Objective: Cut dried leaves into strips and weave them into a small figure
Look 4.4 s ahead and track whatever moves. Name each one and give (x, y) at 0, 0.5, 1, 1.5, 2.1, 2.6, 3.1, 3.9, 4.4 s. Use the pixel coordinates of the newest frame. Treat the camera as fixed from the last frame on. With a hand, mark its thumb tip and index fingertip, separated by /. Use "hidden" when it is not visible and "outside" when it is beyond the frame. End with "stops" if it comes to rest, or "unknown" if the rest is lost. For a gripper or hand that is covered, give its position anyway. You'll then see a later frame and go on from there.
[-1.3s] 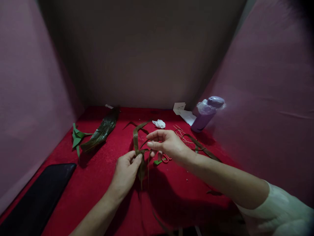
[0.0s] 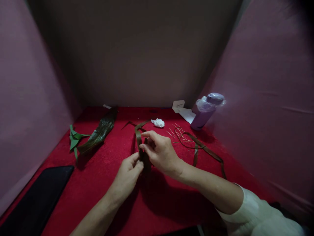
woven leaf-strip figure: (143, 156) (140, 155) (141, 155) (143, 156) (144, 157) (142, 147) (148, 150) (149, 148) (153, 149)
left hand: (148, 161)/(153, 156) (146, 157)/(149, 155) (147, 163)/(149, 153) (151, 163)/(155, 156) (149, 158)/(152, 157) (145, 145)/(145, 146) (150, 146)/(151, 146) (152, 143)/(151, 147) (156, 146)/(155, 152)
right hand: (144, 145)/(141, 137) (145, 146)/(141, 139) (145, 148)/(141, 141) (146, 147)/(141, 145) (152, 148)/(151, 139) (141, 196)/(140, 181) (163, 180)/(164, 186) (165, 157)/(166, 162) (158, 152)/(160, 157)

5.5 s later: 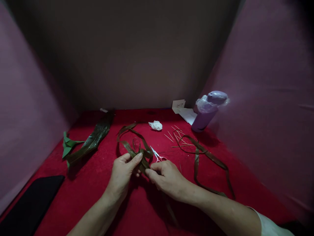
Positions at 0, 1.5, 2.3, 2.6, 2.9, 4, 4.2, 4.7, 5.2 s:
woven leaf-strip figure: (142, 161) (149, 164) (152, 166) (150, 164) (147, 162) (144, 163) (143, 163) (145, 162) (147, 158)
left hand: (143, 154)/(143, 159) (155, 167)/(154, 169) (159, 172)/(158, 177) (156, 167)/(155, 171) (152, 164)/(153, 166) (150, 160)/(149, 159) (148, 160)/(148, 160) stops
right hand: (148, 170)/(154, 183) (154, 154)/(154, 159) (155, 154)/(156, 161) (157, 150)/(157, 159) (153, 153)/(152, 170) (145, 172)/(139, 166) (146, 170)/(141, 167) (145, 167)/(150, 170) (148, 164)/(153, 167)

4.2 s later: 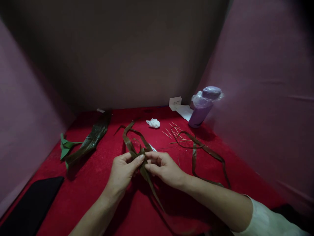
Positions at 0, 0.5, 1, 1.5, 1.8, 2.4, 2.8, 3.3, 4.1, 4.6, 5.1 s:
woven leaf-strip figure: (142, 159) (144, 158) (146, 154) (149, 156) (148, 156) (149, 157) (149, 158) (143, 156) stops
left hand: (147, 156)/(147, 156) (147, 155)/(146, 157) (146, 157)/(147, 156) (148, 159)/(150, 160) (148, 157)/(149, 157) (150, 160)/(153, 161) (151, 162)/(151, 168) (146, 156)/(146, 156) (143, 154)/(140, 154) stops
right hand: (145, 165)/(140, 163) (144, 162)/(149, 166) (146, 160)/(152, 162) (147, 163)/(154, 164) (147, 162)/(153, 161) (154, 155)/(153, 156) (154, 156)/(154, 158) (152, 153)/(152, 156) (144, 169)/(146, 170) (144, 168)/(147, 171) (145, 166)/(147, 171)

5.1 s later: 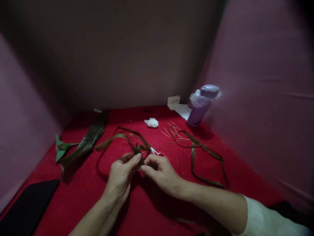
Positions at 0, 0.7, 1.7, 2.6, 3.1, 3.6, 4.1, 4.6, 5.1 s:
long looped dried leaf strip: (198, 147) (198, 147) (198, 147) (198, 147) (198, 147) (198, 147) (192, 142) (186, 137) (186, 137)
left hand: (142, 155)/(139, 156) (142, 156)/(142, 157) (145, 157)/(146, 158) (146, 161)/(145, 164) (143, 160)/(142, 162) (144, 162)/(141, 158) (140, 159)/(139, 156) stops
right hand: (143, 167)/(144, 173) (142, 169)/(144, 172) (143, 169)/(146, 174) (147, 139)/(139, 138) (164, 156)/(156, 158) (194, 157)/(183, 156) unknown

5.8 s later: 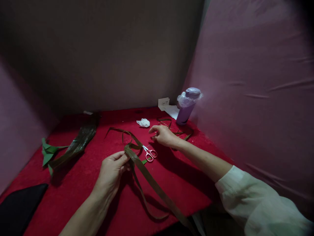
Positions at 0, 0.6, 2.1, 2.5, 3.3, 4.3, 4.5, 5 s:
woven leaf-strip figure: (129, 151) (130, 153) (132, 153) (134, 155) stops
left hand: (134, 153)/(134, 155) (133, 154)/(133, 156) (136, 156)/(134, 162) (141, 157)/(139, 162) (139, 158)/(139, 162) (139, 158)/(139, 162) (139, 158)/(140, 161) (140, 160)/(141, 158)
right hand: (155, 137)/(150, 134) (141, 172)/(140, 167) (154, 133)/(154, 137) (143, 141)/(151, 148) (153, 141)/(153, 145) (139, 151)/(143, 150) (140, 151)/(140, 151) (141, 151)/(136, 152)

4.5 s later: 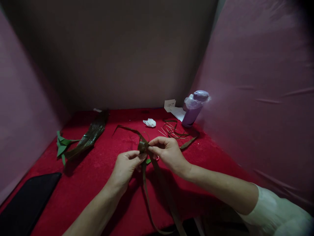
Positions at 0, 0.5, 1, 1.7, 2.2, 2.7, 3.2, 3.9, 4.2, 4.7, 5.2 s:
right hand: (149, 147)/(149, 148) (149, 148)/(145, 148) (150, 150)/(142, 145) (144, 149)/(144, 148) (147, 154)/(141, 142) (151, 158)/(155, 162) unknown

